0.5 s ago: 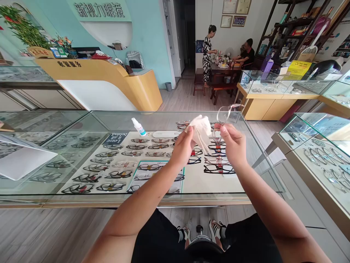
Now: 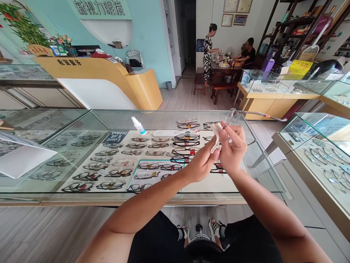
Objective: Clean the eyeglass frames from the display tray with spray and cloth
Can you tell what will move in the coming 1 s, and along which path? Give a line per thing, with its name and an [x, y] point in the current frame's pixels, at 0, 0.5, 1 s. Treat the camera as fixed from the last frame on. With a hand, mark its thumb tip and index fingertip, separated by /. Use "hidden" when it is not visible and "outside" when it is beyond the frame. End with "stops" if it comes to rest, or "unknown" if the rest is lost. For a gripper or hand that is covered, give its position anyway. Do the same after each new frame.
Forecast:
beige cleaning cloth: [216, 137] [171, 131] [158, 148]
thin clear-framed eyeglasses: [231, 123] [238, 116] [232, 118]
left hand: [221, 151]/[228, 135] [173, 114]/[175, 121] [167, 139]/[165, 143]
right hand: [224, 130]/[217, 126] [235, 122]/[229, 123] [230, 124]/[225, 128]

